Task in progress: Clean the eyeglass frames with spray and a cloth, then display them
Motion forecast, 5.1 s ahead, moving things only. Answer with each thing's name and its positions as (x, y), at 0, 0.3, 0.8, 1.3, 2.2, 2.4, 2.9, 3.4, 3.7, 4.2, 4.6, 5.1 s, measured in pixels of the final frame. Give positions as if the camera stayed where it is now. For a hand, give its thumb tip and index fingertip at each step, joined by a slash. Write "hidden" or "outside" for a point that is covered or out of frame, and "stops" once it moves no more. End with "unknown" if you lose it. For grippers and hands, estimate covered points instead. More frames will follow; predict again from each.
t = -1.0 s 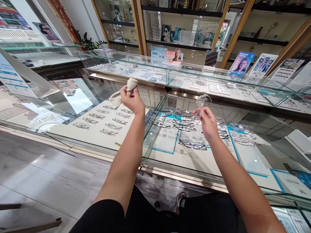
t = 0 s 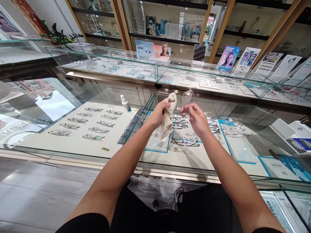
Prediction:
beige cleaning cloth: (168, 115) (170, 118) (174, 119) (179, 120) (178, 129) (176, 127) (170, 110) (171, 111) (172, 114) (171, 111) (174, 108) (178, 106)
thin round metal eyeglasses: (185, 103) (185, 103) (181, 106) (194, 100) (189, 102) (189, 102) (191, 101) (186, 103) (185, 104) (180, 109) stops
left hand: (172, 101)/(172, 105) (176, 103)/(173, 104) (174, 98)/(170, 106) (172, 110)/(175, 104) (183, 116)/(180, 118) (182, 113)/(175, 119) (169, 96)/(167, 99) (174, 102)/(172, 104) (173, 100)/(171, 102) (175, 100)/(168, 102) (179, 102)/(171, 105) (182, 106)/(176, 104)
right hand: (188, 105)/(186, 109) (188, 106)/(185, 110) (185, 110)/(182, 114) (196, 103)/(193, 106) (193, 105)/(191, 109) (193, 105)/(190, 109) (192, 105)/(190, 108) (189, 106)/(187, 110) (187, 107)/(186, 112) (180, 110)/(179, 115) (179, 110)/(179, 115) (178, 113)/(178, 118)

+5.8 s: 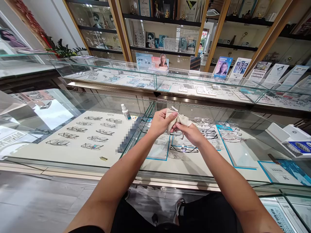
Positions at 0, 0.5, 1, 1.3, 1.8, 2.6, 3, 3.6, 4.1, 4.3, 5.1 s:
beige cleaning cloth: (177, 120) (179, 114) (178, 117) (176, 118) (182, 126) (180, 129) (181, 125) (181, 124) (183, 126) stops
thin round metal eyeglasses: (176, 118) (177, 118) (177, 119) (187, 107) (186, 110) (182, 112) (182, 111) (184, 111) stops
left hand: (179, 112)/(175, 120) (181, 121)/(179, 113) (175, 109)/(175, 117) (172, 107)/(177, 111) (183, 117)/(186, 126) (185, 119)/(182, 127) (190, 129)/(185, 125) (188, 120)/(185, 120) (188, 125)/(186, 126) (191, 127)/(186, 125) (189, 125)/(187, 122)
right hand: (176, 123)/(174, 128) (179, 119)/(178, 125) (177, 121)/(175, 126) (189, 112)/(187, 116) (187, 112)/(185, 115) (182, 116)/(179, 118) (183, 115)/(182, 119) (184, 114)/(181, 118) (185, 114)/(184, 117) stops

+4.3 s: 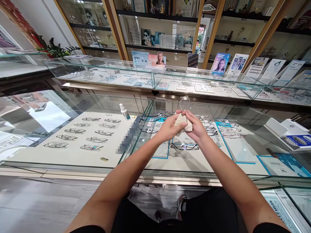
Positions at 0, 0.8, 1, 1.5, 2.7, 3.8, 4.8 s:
beige cleaning cloth: (183, 122) (184, 122) (181, 122) (181, 121) hidden (152, 71) (154, 76)
thin round metal eyeglasses: (184, 108) (184, 108) (184, 108) (183, 109) (180, 117) (191, 59) (189, 63)
left hand: (191, 125)/(186, 122) (189, 123)/(187, 119) (187, 121)/(185, 120) (178, 112)/(178, 120) (182, 118)/(178, 106) (185, 69)/(166, 44) (179, 70)/(164, 53)
right hand: (184, 113)/(184, 115) (186, 113)/(185, 114) (184, 114)/(182, 115) (186, 111)/(182, 111) (185, 116)/(184, 122) (199, 73)/(214, 50) (203, 74)/(212, 58)

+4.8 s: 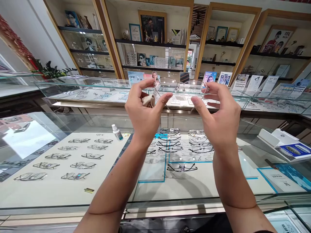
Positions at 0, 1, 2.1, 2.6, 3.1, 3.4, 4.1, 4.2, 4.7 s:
beige cleaning cloth: (148, 101) (149, 104) (155, 104) (154, 104) (155, 106) (154, 105) (149, 104) (150, 104) (151, 106)
left hand: (172, 95)/(157, 81) (175, 98)/(154, 79) (173, 97)/(151, 76) (174, 98)/(152, 78) (180, 100)/(159, 79) (179, 101)/(158, 79) (167, 98)/(145, 77) (167, 99)/(146, 77) (171, 99)/(147, 80)
right hand: (194, 98)/(201, 84) (192, 100)/(195, 89) (193, 99)/(199, 82) (191, 100)/(196, 83) (189, 101)/(196, 85) (188, 101)/(195, 85) (207, 92)/(200, 86) (207, 93)/(200, 86) (204, 91)/(199, 88)

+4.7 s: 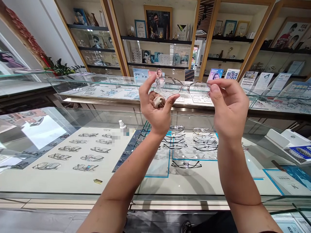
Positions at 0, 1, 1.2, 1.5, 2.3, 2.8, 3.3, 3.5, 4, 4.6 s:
beige cleaning cloth: (158, 102) (160, 101) (161, 100) (163, 99) (173, 126) (174, 133) (124, 151) (109, 144) (107, 142) hidden
thin round metal eyeglasses: (186, 87) (188, 87) (188, 86) (188, 87) (184, 102) (179, 108) (169, 116) (162, 117) (152, 120) (153, 126)
left hand: (178, 95)/(155, 75) (181, 95)/(162, 75) (182, 95)/(164, 76) (183, 96)/(168, 81) (181, 91)/(189, 97) (189, 104)/(189, 114) (139, 127)/(141, 132) (118, 141)/(116, 140) (120, 146)/(115, 142) (120, 144)/(116, 139)
right hand: (213, 87)/(208, 84) (214, 85)/(211, 85) (216, 85)/(210, 84) (217, 86)/(211, 81) (189, 105)/(187, 86) (183, 112)/(183, 111) (168, 120)/(172, 121) (166, 119)/(165, 121) (156, 122)/(157, 123) (156, 126)/(158, 127)

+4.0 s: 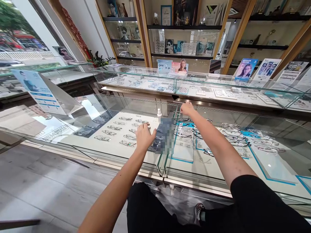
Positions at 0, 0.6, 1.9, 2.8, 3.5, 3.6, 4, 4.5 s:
beige cleaning cloth: (145, 124) hidden (151, 132) stops
white wood-edged counter drawer: hidden hidden hidden (196, 185) (218, 206) (233, 214) stops
right hand: (182, 112)/(182, 113) (184, 115)/(185, 116) (279, 178)/(272, 174) (271, 163)/(281, 155) (268, 162)/(278, 153) (267, 162)/(277, 153) (283, 163)/(277, 155) (287, 152)/(281, 152)

